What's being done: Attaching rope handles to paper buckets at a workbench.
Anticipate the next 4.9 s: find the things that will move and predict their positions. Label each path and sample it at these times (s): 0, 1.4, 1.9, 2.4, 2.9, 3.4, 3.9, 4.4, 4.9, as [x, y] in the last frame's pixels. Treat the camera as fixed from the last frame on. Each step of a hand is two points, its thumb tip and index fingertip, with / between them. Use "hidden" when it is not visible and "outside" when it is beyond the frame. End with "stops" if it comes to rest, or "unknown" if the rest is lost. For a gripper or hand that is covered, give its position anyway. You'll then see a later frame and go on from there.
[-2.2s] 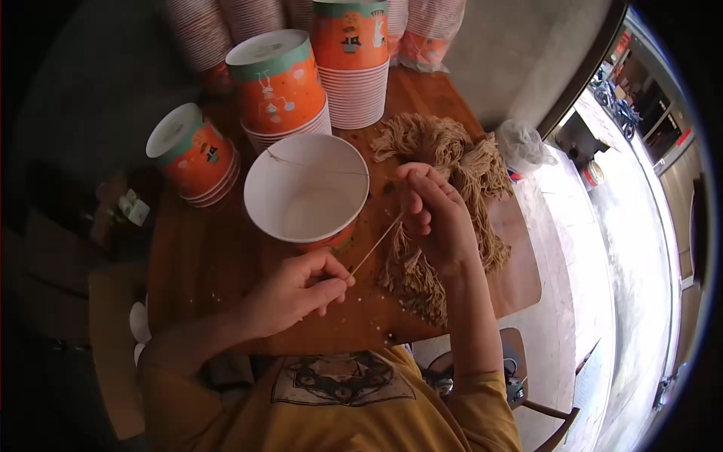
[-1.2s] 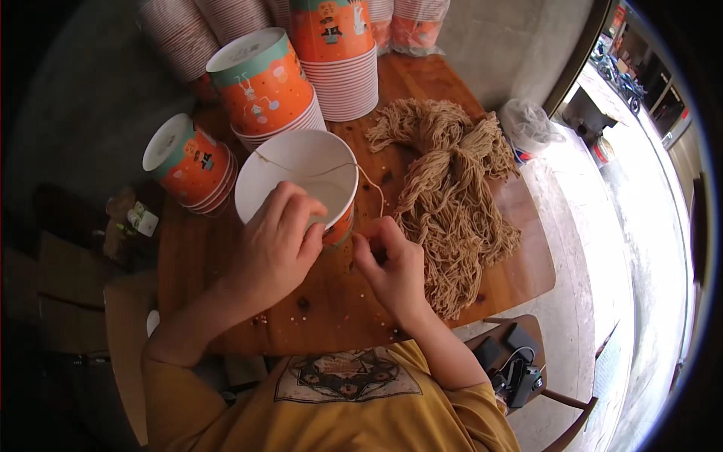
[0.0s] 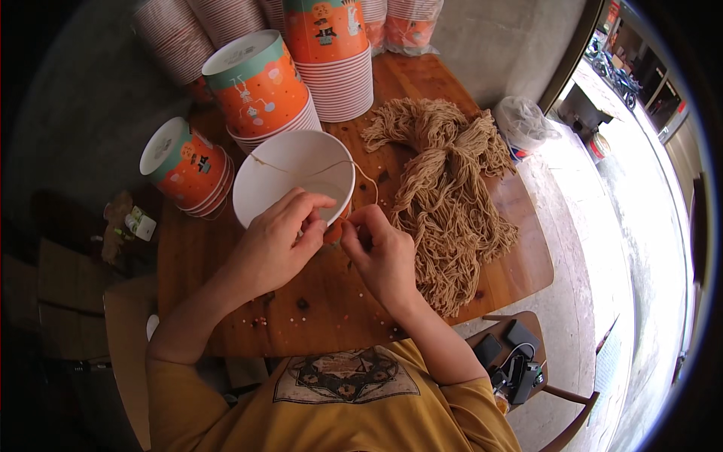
orange paper bucket: [295, 184] [298, 190] [300, 188] [302, 183] [304, 182] [308, 184] stops
piece of tan twine: [366, 176] [356, 172] [365, 180] [350, 198] [370, 197] [374, 207] [365, 217] [369, 213] [371, 212]
left hand: [315, 223]/[329, 203] [319, 180]/[321, 189] [340, 200]/[347, 203] [352, 209]/[354, 212] [360, 206]/[362, 214] [363, 208]/[365, 216] [356, 209]/[364, 203] [354, 229]/[361, 209] [352, 228]/[361, 211]
right hand: [346, 225]/[355, 225] [351, 229]/[360, 222] [369, 239]/[370, 230] [355, 196]/[357, 191] [367, 225]/[376, 220] [365, 227]/[371, 231] [363, 230]/[366, 220] [387, 211]/[381, 211] [369, 226]/[376, 222]

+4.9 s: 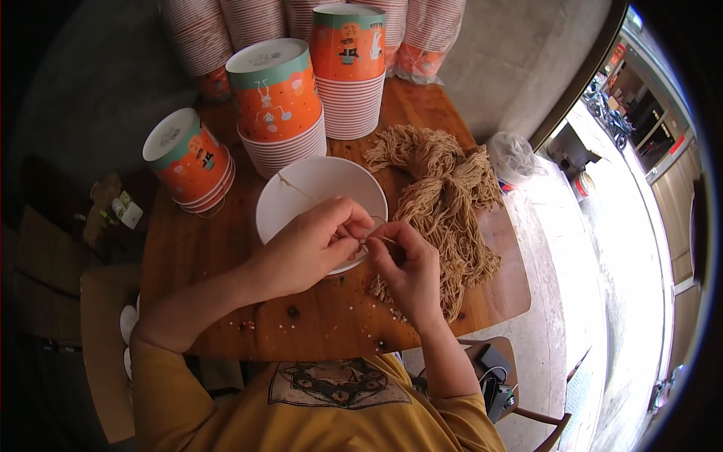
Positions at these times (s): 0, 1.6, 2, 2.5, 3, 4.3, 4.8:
left hand: [354, 243]/[365, 229] [361, 249]/[375, 214] [364, 250]/[374, 208] [366, 249]/[369, 211] [364, 250]/[370, 216] [363, 253]/[376, 219] [368, 262]/[380, 227]
right hand: [370, 243]/[376, 240] [372, 250]/[380, 245] [381, 247]/[389, 237] [390, 261]/[380, 243] [381, 255]/[381, 248] [386, 260]/[385, 253] [382, 255]/[385, 254]

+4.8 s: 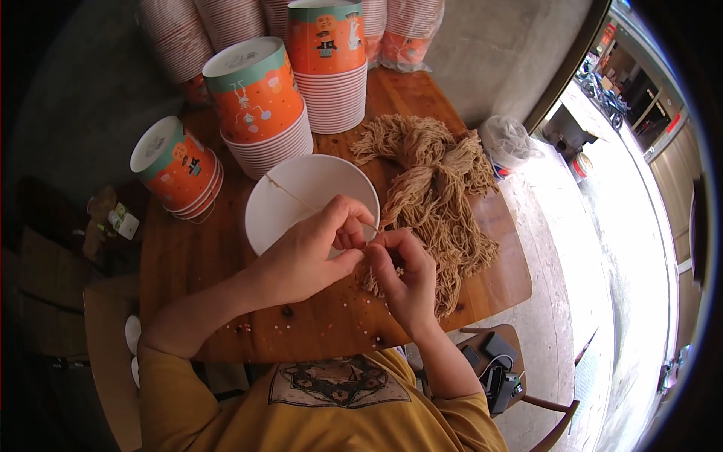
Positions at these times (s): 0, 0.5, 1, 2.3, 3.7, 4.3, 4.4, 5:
orange paper bucket: [311, 202] [314, 200] [315, 200] [322, 211] [153, 225] [172, 155] stops
orange paper bucket: [253, 92] [253, 92] [253, 92] [253, 92] [253, 92] [253, 92] [253, 92] [232, 38]
piece of tan twine: [371, 228] [367, 220] [369, 228] [321, 234] hidden hidden hidden hidden
left hand: [356, 258]/[366, 222] [348, 247]/[350, 243] [354, 247]/[351, 243] [310, 255]/[304, 253] [60, 210]/[61, 184] [132, 199]/[121, 183] [147, 199]/[126, 181] [230, 154]/[211, 131]
right hand: [371, 250]/[375, 249] [378, 255]/[381, 251] [368, 258]/[380, 245] [333, 233]/[337, 227] [198, 198]/[203, 204] [196, 158]/[205, 146] [209, 123]/[206, 89] [264, 23]/[265, 6]

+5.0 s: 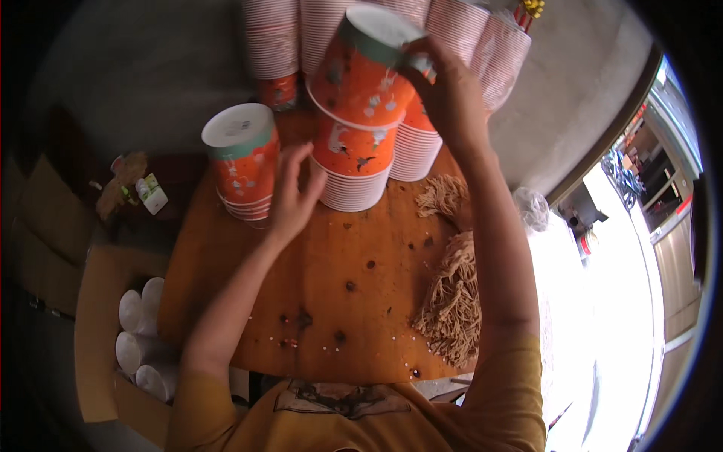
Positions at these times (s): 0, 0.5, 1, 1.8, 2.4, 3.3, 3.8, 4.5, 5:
orange paper bucket: [367, 68] [402, 198] [377, 230] [380, 231] [380, 233] [380, 233] [382, 229] [382, 224] [380, 218]
piece of tan twine: hidden hidden hidden hidden hidden [375, 313] [376, 297] [376, 294] [384, 279]
left hand: [322, 174]/[309, 145] [372, 226]/[381, 206] [369, 276]/[383, 269] [369, 279]/[392, 262] [391, 341]/[391, 303] [343, 282]/[357, 273] [380, 276]/[382, 266] [385, 269]/[384, 261] [392, 262]/[391, 253]
right hand: [407, 70]/[415, 56] [468, 259]/[468, 254] [452, 282]/[448, 275] [441, 280]/[444, 272] [392, 332]/[395, 316] [383, 325]/[386, 320] [387, 304]/[390, 300] [389, 302]/[391, 294] [389, 293]/[395, 283]

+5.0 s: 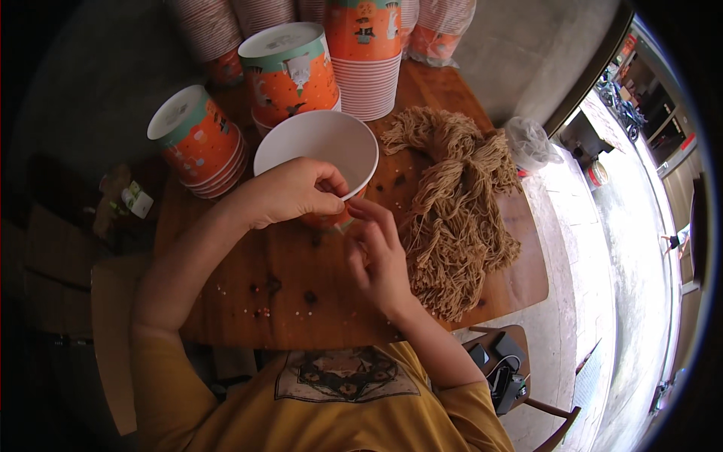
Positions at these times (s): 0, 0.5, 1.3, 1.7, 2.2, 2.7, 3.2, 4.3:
piece of tan twine: [340, 229] [357, 220] [355, 203] [351, 200] [351, 194] [343, 177] [349, 171] [350, 172]
left hand: [343, 208]/[345, 199] [343, 208]/[346, 198] [341, 206]/[350, 194] [346, 197]/[351, 193] [344, 191]/[341, 195] [334, 156]/[328, 159] [341, 145]/[336, 142] [337, 171]/[344, 155]
right hand: [350, 244]/[352, 231] [364, 231]/[367, 228] [358, 206]/[361, 212] [357, 202]/[357, 209] [356, 200]/[356, 206] [376, 183]/[380, 178] [360, 180]/[362, 171] [359, 186]/[359, 187]

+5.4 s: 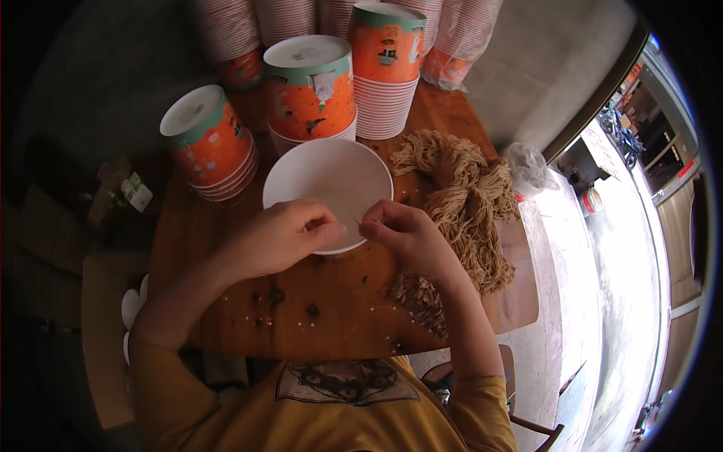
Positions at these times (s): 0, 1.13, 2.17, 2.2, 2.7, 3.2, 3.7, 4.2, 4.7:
orange paper bucket: [329, 190] [321, 203] [341, 204] [342, 204] [342, 196] [342, 198] [339, 200] [340, 200] [344, 198]
piece of tan twine: [357, 223] [337, 279] [389, 225] [389, 225] [406, 219] [406, 222] [392, 237] [396, 244] [389, 240]
left hand: [334, 230]/[330, 231] [360, 217]/[361, 222] [386, 253]/[387, 250] [388, 254]/[387, 250] [391, 233]/[390, 237] [395, 236]/[394, 240] [383, 240]/[386, 227] [381, 250]/[390, 227] [383, 248]/[389, 233]
right hand: [365, 229]/[367, 233] [307, 351]/[302, 340] [397, 178]/[393, 178] [396, 178]/[393, 177] [394, 254]/[404, 235] [378, 262]/[390, 258] [409, 243]/[415, 218] [402, 253]/[409, 240] [394, 251]/[406, 244]

